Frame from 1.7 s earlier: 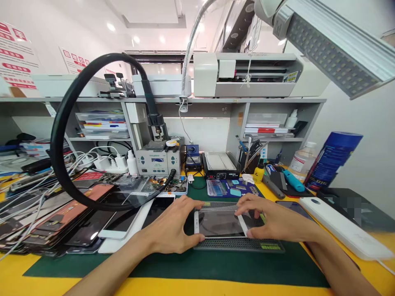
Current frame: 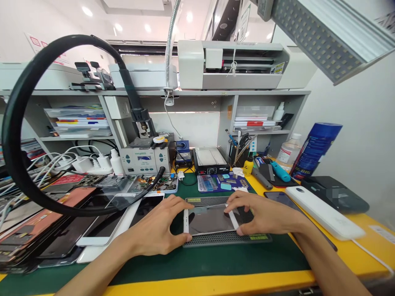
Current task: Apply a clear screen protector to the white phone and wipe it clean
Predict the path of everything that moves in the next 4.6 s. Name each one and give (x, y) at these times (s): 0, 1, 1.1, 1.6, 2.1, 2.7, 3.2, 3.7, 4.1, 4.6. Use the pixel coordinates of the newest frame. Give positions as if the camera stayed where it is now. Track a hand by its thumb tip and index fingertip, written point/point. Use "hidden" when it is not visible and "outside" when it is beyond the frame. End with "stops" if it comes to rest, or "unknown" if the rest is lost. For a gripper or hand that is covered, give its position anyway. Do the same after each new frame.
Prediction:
left hand: (190, 237)/(195, 209) (190, 236)/(195, 219) (191, 236)/(195, 218) (191, 236)/(195, 218) (190, 236)/(195, 219) (191, 237)/(196, 219) (191, 238)/(196, 219) (188, 242)/(193, 213) (175, 228)/(186, 200) (175, 224)/(184, 199)
right hand: (241, 234)/(227, 215) (242, 234)/(227, 214) (242, 235)/(227, 213) (242, 235)/(227, 213) (241, 236)/(228, 213) (240, 226)/(231, 212) (234, 223)/(227, 213) (224, 226)/(220, 213) (209, 228)/(206, 213) (189, 232)/(188, 219)

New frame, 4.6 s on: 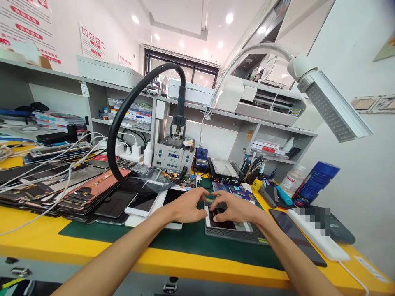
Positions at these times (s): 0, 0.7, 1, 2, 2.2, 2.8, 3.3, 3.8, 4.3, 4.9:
right hand: (215, 222)/(211, 213) (219, 217)/(217, 211) (228, 217)/(227, 212) (243, 226)/(239, 219) (237, 226)/(233, 217) (215, 226)/(211, 218) (221, 226)/(215, 222) (240, 226)/(236, 223) (243, 227)/(240, 221) (226, 223)/(221, 215)

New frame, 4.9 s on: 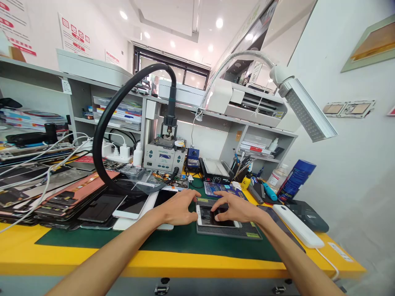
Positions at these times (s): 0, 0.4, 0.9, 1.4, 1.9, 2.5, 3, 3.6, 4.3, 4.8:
right hand: (217, 220)/(212, 212) (205, 219)/(201, 209) (212, 217)/(208, 208) (233, 224)/(228, 213) (232, 221)/(228, 212) (211, 218)/(209, 209) (212, 219)/(210, 210) (231, 219)/(228, 214) (230, 223)/(227, 211) (239, 199)/(236, 200)

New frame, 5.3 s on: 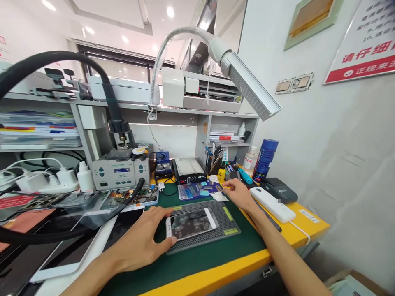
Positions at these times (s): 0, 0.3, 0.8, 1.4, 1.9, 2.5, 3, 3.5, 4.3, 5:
small white cleaning wipe: (219, 197) (218, 193) (203, 218) (203, 216) (192, 212) (167, 221) (168, 232) (191, 229) (205, 217) (200, 209)
left hand: (172, 235)/(175, 211) (171, 236)/(175, 211) (163, 237)/(173, 211) (159, 240)/(173, 213) (154, 229)/(170, 209) (152, 224)/(168, 208) stops
right hand: (224, 189)/(223, 186) (222, 194)/(221, 198) (212, 226)/(203, 223) (205, 241)/(198, 217) (190, 235)/(188, 213) (163, 245)/(161, 222) (162, 266)/(160, 235) (186, 264)/(181, 234) (208, 239)/(202, 220) (199, 224)/(197, 209)

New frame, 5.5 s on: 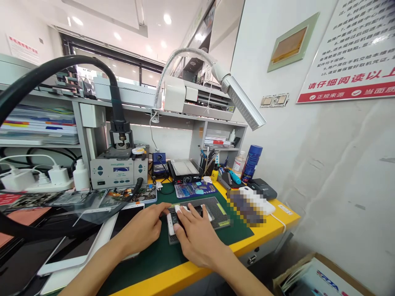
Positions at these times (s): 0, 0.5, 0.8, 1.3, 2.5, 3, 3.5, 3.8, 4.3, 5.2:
small white cleaning wipe: (180, 210) (174, 215) (175, 220) (182, 221) (206, 209) (195, 207) (178, 214) (185, 224) (178, 217) (177, 213)
right hand: (178, 226)/(176, 211) (171, 232)/(169, 214) (168, 245)/(169, 220) (178, 250)/(175, 226) (208, 226)/(202, 211) (194, 220)/(190, 209) (178, 228)/(172, 217) (183, 243)/(177, 232) (178, 225)/(172, 222) (178, 222)/(172, 216)

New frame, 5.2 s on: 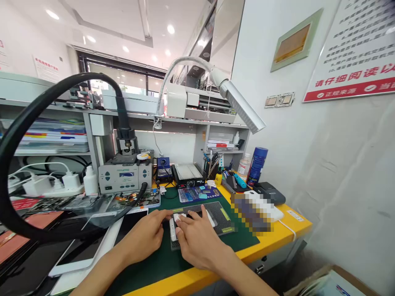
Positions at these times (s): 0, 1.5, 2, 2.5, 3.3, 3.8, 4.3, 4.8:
small white cleaning wipe: (178, 219) (191, 214) (198, 226) (189, 215) (191, 216) (184, 223) (186, 218) (180, 228)
right hand: (179, 228)/(174, 222) (192, 221)/(186, 219) (197, 241)/(190, 232) (191, 222)/(186, 220) (190, 229)/(184, 219) (185, 240)/(176, 228) (187, 232)/(179, 223) (179, 251)/(172, 235)

